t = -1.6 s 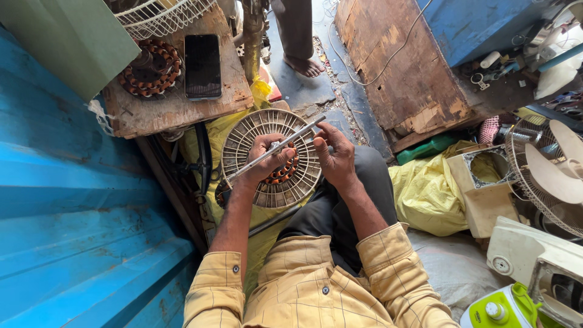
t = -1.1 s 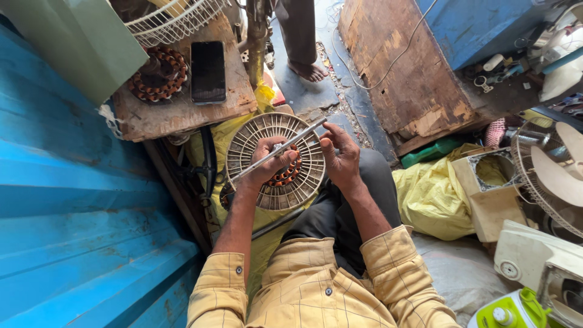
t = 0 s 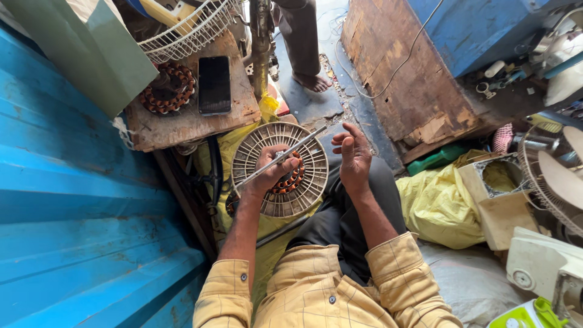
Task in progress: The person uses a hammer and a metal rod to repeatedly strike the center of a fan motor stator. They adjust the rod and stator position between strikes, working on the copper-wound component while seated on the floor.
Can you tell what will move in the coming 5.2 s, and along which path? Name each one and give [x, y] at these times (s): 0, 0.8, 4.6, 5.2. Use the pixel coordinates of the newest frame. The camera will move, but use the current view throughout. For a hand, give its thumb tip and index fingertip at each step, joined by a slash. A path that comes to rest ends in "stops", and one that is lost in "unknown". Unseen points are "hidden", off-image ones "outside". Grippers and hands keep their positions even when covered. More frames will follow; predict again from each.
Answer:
T-handle metal bearing puller: [281, 158] [286, 164] [257, 170] [288, 164]
left hand: [300, 162]/[293, 166] [225, 185]/[227, 186] [282, 160]/[276, 152] [299, 170]/[294, 158]
right hand: [348, 140]/[344, 124] [338, 149]/[341, 132] unknown

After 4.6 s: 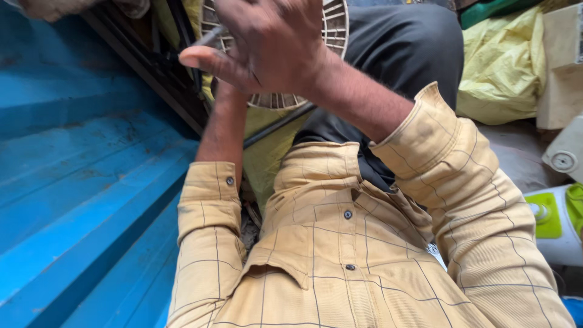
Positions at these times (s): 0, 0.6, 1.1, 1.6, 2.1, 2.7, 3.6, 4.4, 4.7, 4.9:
T-handle metal bearing puller: [239, 27] [285, 12] outside outside outside outside outside outside outside outside
left hand: [276, 6]/outside [305, 22]/[296, 1] [313, 21]/[298, 6] [305, 23]/[292, 20] [303, 1]/outside outside [270, 10]/outside outside outside outside

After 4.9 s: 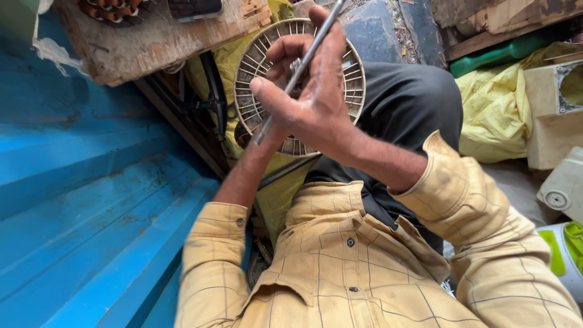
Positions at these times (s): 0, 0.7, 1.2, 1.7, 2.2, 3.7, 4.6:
left hand: [268, 63]/[295, 50] [241, 132]/[222, 107] [232, 113]/[233, 100] [316, 122]/[300, 52] [317, 116]/[311, 52] [318, 109]/[313, 67] [318, 108]/[316, 64]
right hand: [268, 82]/[313, 12] [307, 105]/[301, 64] [308, 102]/[313, 62] [274, 98]/[274, 79] [272, 94]/[274, 77] [270, 91]/[274, 77] [272, 87]/[275, 76]

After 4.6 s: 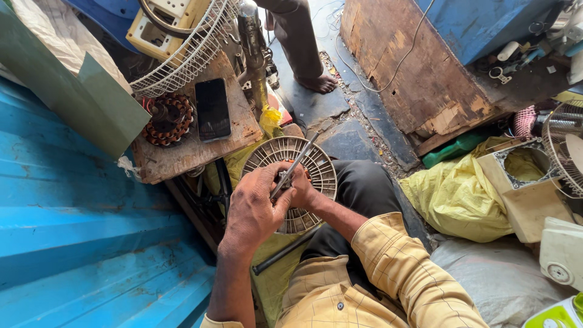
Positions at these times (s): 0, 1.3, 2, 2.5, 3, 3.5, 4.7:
left hand: [293, 193]/[287, 165] [290, 188]/[278, 174] [289, 185]/[280, 173] [292, 186]/[280, 174] [288, 188]/[280, 173] [288, 188]/[279, 174] [291, 185]/[285, 177]

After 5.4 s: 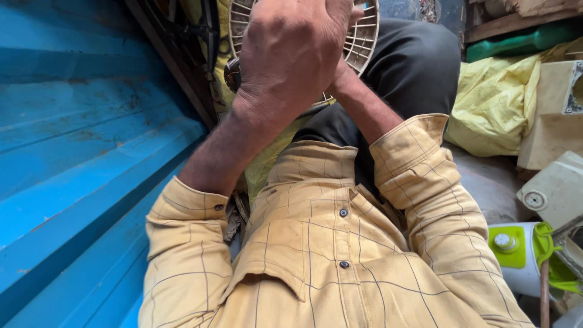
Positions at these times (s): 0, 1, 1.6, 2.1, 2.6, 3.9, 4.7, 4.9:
T-handle metal bearing puller: [314, 23] [323, 23] outside outside outside outside outside outside
copper-wound fan motor stator: hidden [306, 41] [300, 13] [300, 9] [301, 9] [305, 16] [298, 22] [296, 23]
thick steel pipe with flared end: hidden [285, 117] [255, 123] outside hidden [166, 54] outside outside
left hand: [343, 11]/outside [289, 128]/[289, 111] [254, 146]/[236, 122] [247, 22]/[229, 12] [245, 21]/[221, 18] [235, 30]/[232, 29] [239, 7]/outside [255, 5]/[237, 0]
right hand: [283, 33]/[294, 9] [299, 16]/[314, 15] outside outside outside outside outside outside

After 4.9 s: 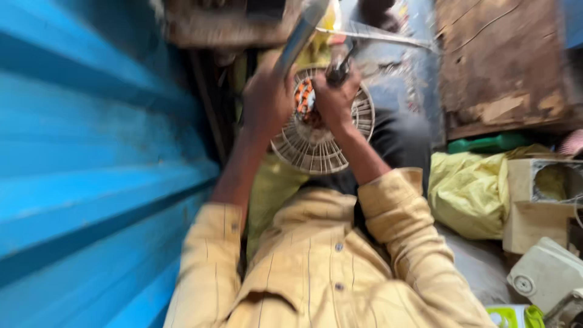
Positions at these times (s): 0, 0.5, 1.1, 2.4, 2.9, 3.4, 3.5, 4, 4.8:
T-handle metal bearing puller: [346, 58] [353, 53] [341, 59] [352, 55] [358, 60] [370, 60] [362, 63] [371, 61] [374, 66]
copper-wound fan motor stator: [314, 102] [320, 105] [313, 109] [318, 104] [323, 109] [321, 110] [326, 106] [328, 109] [333, 110]
thick steel pipe with flared end: [295, 44] [234, 164] [277, 57] [234, 62] [258, 44] [299, 21] [232, 51] [216, 62] [204, 41]
left hand: [293, 83]/[283, 79] [275, 96]/[277, 94] [271, 94]/[255, 90] [266, 71]/[260, 63] [273, 75]/[273, 79] [287, 67]/[280, 55] [271, 67]/[271, 58] [283, 63]/[279, 59] [273, 42]/[275, 44]
right hand: [324, 73]/[333, 67] [323, 74]/[332, 74] [315, 76]/[324, 72] [317, 70]/[326, 72] [324, 80]/[333, 79] [328, 68]/[338, 76] [326, 71]/[338, 70] [332, 86]/[344, 73] [337, 85]/[346, 80]

